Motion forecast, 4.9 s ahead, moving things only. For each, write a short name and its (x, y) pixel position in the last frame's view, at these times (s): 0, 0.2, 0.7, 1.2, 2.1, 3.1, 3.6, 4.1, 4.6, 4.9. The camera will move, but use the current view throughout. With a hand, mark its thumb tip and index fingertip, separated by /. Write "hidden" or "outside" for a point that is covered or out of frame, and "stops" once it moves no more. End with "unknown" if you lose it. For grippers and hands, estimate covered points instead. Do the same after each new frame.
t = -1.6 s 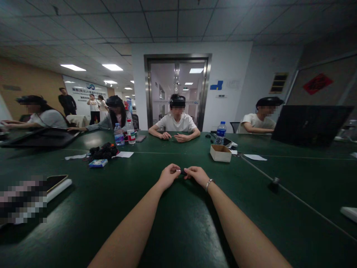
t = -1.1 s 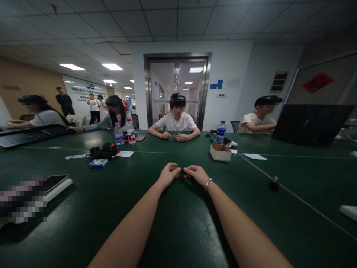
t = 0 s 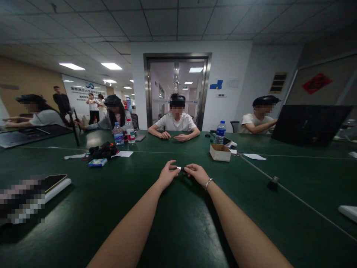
black binder clip: (182, 170) (182, 172) (183, 172) (182, 171) (182, 171) (182, 169) (180, 168) (180, 170) (153, 162) (108, 167)
left hand: (180, 169)/(176, 162) (179, 168)/(179, 168) (179, 168)/(178, 167) (179, 167)/(179, 165) (180, 167)/(179, 171) (180, 169)/(180, 166) (179, 164)/(178, 165) (178, 162)/(176, 165) (163, 163)/(160, 164) (115, 167)/(110, 169)
right hand: (184, 169)/(186, 168) (183, 171)/(185, 169) (183, 172)/(185, 170) (184, 173)/(185, 169) (184, 173)/(186, 168) (184, 173)/(186, 168) (178, 173)/(182, 167) (177, 174)/(181, 170) (174, 182)/(177, 165) (182, 175)/(185, 168)

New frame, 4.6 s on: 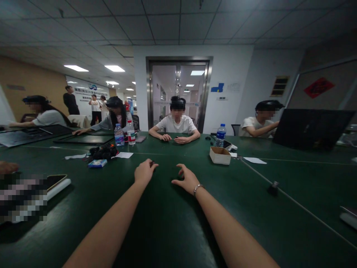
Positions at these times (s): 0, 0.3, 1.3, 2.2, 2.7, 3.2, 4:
black binder clip: (152, 163) (108, 168) (84, 174) (83, 175) (85, 177) stops
black binder clip: (273, 190) (273, 190) (273, 186) (268, 180) (205, 171) (189, 173) (181, 171)
left hand: (163, 165)/(159, 165) (115, 168)/(109, 170) (91, 173)/(85, 175) (92, 174)/(84, 177) (92, 179)/(81, 184) (162, 164)/(162, 154) (179, 172)/(179, 170)
right hand: (173, 184)/(177, 167) (182, 177)/(185, 171) (263, 186)/(267, 182) (260, 180)/(264, 183) (200, 175)/(204, 175) (185, 176)/(187, 173) (181, 174)/(182, 169)

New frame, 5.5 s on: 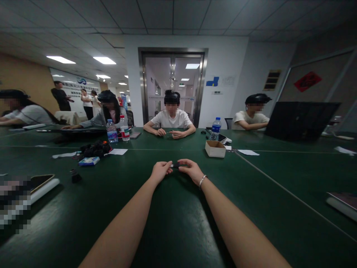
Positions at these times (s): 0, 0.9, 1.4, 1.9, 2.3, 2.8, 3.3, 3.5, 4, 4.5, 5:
left hand: (173, 162)/(172, 168) (174, 166)/(173, 162) (172, 161)/(172, 167) (173, 162)/(172, 169) (175, 167)/(174, 163) (174, 163)/(173, 168) (172, 161)/(171, 161) (173, 162)/(172, 165) (173, 163)/(172, 164) (174, 166)/(171, 158) (174, 166)/(172, 160)

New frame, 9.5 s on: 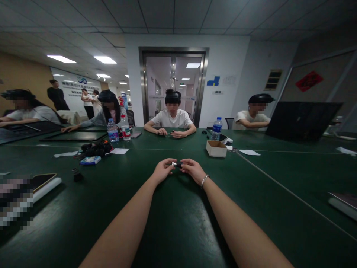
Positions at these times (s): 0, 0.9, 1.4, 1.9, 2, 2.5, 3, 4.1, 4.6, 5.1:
black binder clip: (178, 165) (178, 166) (178, 165) (177, 165) (178, 166) (178, 165) (177, 166) (179, 167) (267, 173) hidden
left hand: (176, 167)/(177, 161) (174, 162)/(175, 165) (175, 165)/(176, 164) (175, 163)/(175, 167) (175, 163)/(175, 167) (175, 164)/(175, 166) (175, 164)/(177, 159) (178, 165)/(176, 169) (97, 170)/(98, 160) (83, 172)/(80, 168)
right hand: (182, 167)/(182, 162) (181, 167)/(181, 163) (181, 167)/(182, 162) (181, 168)/(181, 163) (181, 168)/(181, 163) (181, 168)/(181, 163) (176, 170)/(176, 167) (180, 170)/(178, 169) (258, 171)/(262, 174) unknown

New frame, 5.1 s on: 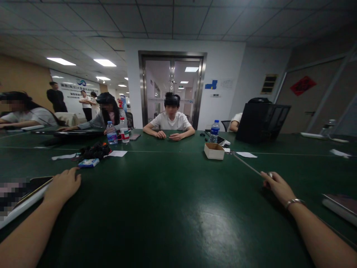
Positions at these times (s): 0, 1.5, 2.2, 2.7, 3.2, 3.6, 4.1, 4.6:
left hand: (81, 175)/(78, 170) (92, 172)/(93, 169) (92, 174)/(94, 170) (96, 173)/(95, 170) (170, 167)/(170, 166) (174, 167)/(173, 166) (173, 165)/(172, 166) (173, 162)/(170, 167)

